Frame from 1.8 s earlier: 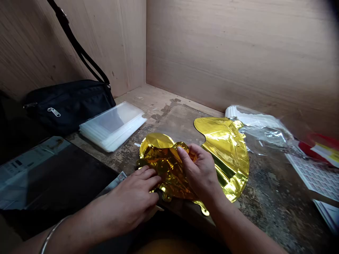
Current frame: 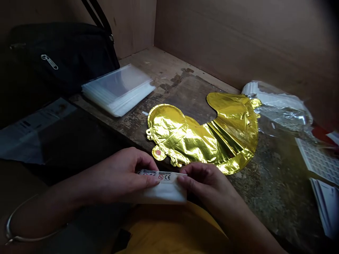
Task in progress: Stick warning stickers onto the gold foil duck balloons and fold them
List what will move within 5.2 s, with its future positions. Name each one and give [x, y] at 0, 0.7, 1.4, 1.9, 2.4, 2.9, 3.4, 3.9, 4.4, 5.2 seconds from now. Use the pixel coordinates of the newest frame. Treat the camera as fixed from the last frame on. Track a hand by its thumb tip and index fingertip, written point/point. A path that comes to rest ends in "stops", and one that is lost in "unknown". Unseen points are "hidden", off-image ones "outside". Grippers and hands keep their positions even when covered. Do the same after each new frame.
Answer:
white warning sticker sheet: [162, 189] [145, 198] [142, 197] [143, 197] [143, 197] [144, 197] [159, 175] [161, 173] stops
left hand: [162, 179]/[157, 181] [167, 179]/[162, 183] [163, 177]/[158, 183] [164, 175]/[159, 182] [164, 176]/[160, 182] [162, 180]/[160, 180] [148, 169]/[150, 178] [150, 167]/[153, 175] [152, 167]/[153, 174] [153, 168]/[154, 174]
right hand: [178, 177]/[180, 184] [178, 181]/[170, 176] [174, 183]/[164, 175] [172, 177]/[165, 172] [170, 174]/[169, 164] [176, 178]/[167, 179] [175, 141]/[176, 146] [171, 135]/[173, 142] [164, 142]/[166, 149] [166, 145]/[171, 145]

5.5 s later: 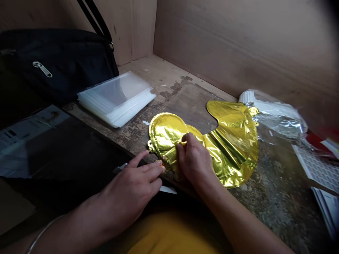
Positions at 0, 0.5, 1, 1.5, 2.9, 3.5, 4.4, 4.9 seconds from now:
white warning sticker sheet: [166, 190] [159, 193] [161, 192] [172, 190] [179, 190] [171, 205] [160, 219] [158, 221]
gold foil duck balloon: [177, 139] [177, 139] [187, 144] [184, 159] [235, 126] stops
left hand: [156, 184]/[158, 191] [144, 189]/[149, 196] [142, 188]/[149, 195] [156, 181]/[162, 184] [160, 180]/[166, 190] [168, 199]/[162, 196] [171, 202]/[165, 203] [174, 202]/[164, 204]
right hand: [181, 145]/[181, 145] [163, 173]/[160, 170] [166, 162]/[167, 168] [172, 135]/[182, 148] [235, 130]/[228, 130] [191, 201]/[194, 205] [180, 200]/[175, 196] [183, 200]/[181, 189]

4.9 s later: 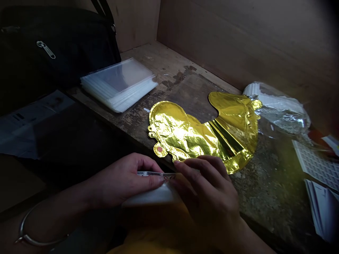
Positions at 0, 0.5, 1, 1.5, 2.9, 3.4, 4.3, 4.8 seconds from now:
white warning sticker sheet: [154, 192] [153, 192] [160, 172] [162, 169] [156, 169] [158, 170] [171, 171] [173, 170]
gold foil duck balloon: [185, 137] [185, 137] [185, 137] [185, 137] [185, 137] [183, 133] [182, 134] [232, 117]
left hand: [169, 178]/[161, 181] [167, 178]/[160, 181] [151, 169]/[151, 175] [150, 165]/[153, 172] [142, 165]/[148, 170] [142, 166]/[149, 170] [161, 162]/[160, 166] [161, 160]/[165, 166]
right hand: [177, 176]/[176, 166] [179, 182]/[172, 183] [173, 139]/[174, 143] [168, 139]/[169, 146] [163, 154]/[158, 150] [166, 148]/[160, 150] [175, 151]/[173, 139] [259, 107]/[259, 106]

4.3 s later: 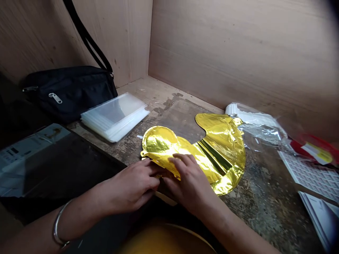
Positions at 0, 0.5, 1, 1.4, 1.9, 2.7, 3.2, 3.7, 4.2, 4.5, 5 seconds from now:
white warning sticker sheet: [165, 198] [168, 197] [176, 201] [165, 211] [157, 214] [152, 216] [161, 205] [153, 192] hidden hidden hidden
gold foil duck balloon: [175, 157] [220, 135] stops
left hand: [155, 189]/[154, 195] [155, 187]/[160, 193] [163, 196]/[163, 204] [166, 201]/[160, 199] [165, 201]/[166, 201] [158, 191]/[161, 206] [155, 197]/[154, 205] [147, 189]/[154, 190] [145, 190]/[152, 192] [147, 189]/[153, 191] [147, 190]/[151, 193]
right hand: [168, 177]/[165, 165] [238, 127]/[239, 125] [183, 202]/[180, 185] [183, 196]/[183, 200] [170, 197]/[165, 194] [171, 206]/[162, 203] [178, 178]/[178, 181] [164, 164]/[165, 170] [162, 165]/[162, 172] stops

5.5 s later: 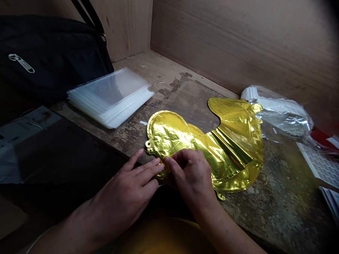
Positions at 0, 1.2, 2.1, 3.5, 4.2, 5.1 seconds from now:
white warning sticker sheet: hidden [174, 197] [175, 195] [173, 193] [178, 211] [164, 213]
gold foil duck balloon: [181, 139] [177, 150] [183, 159] [237, 122] [239, 125] [239, 125]
left hand: [155, 187]/[159, 189] [154, 186]/[159, 188] [162, 180]/[161, 183] [163, 177]/[174, 179] [171, 196]/[169, 201] [171, 195]/[169, 203]
right hand: [167, 158]/[173, 165] [170, 153]/[187, 163] [170, 144]/[182, 151] [262, 110]/[264, 108] [186, 195]/[186, 189] [178, 196]/[170, 200]

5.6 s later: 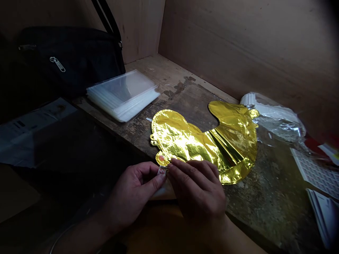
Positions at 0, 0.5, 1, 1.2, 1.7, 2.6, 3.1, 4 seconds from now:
white warning sticker sheet: [164, 188] [163, 188] [176, 189] [176, 192] hidden hidden hidden hidden
left hand: [171, 174]/[170, 180] [170, 172]/[169, 180] [160, 177]/[164, 165] [156, 184]/[157, 184] [155, 171]/[160, 177] [151, 173]/[157, 181] [153, 173]/[156, 179] [154, 172]/[157, 179]
right hand: [175, 176]/[169, 168] [177, 174]/[170, 173] [185, 160]/[187, 165] [191, 149]/[191, 153] [174, 147]/[173, 154] [173, 148]/[173, 153] [170, 148]/[169, 155] [173, 140]/[177, 141]

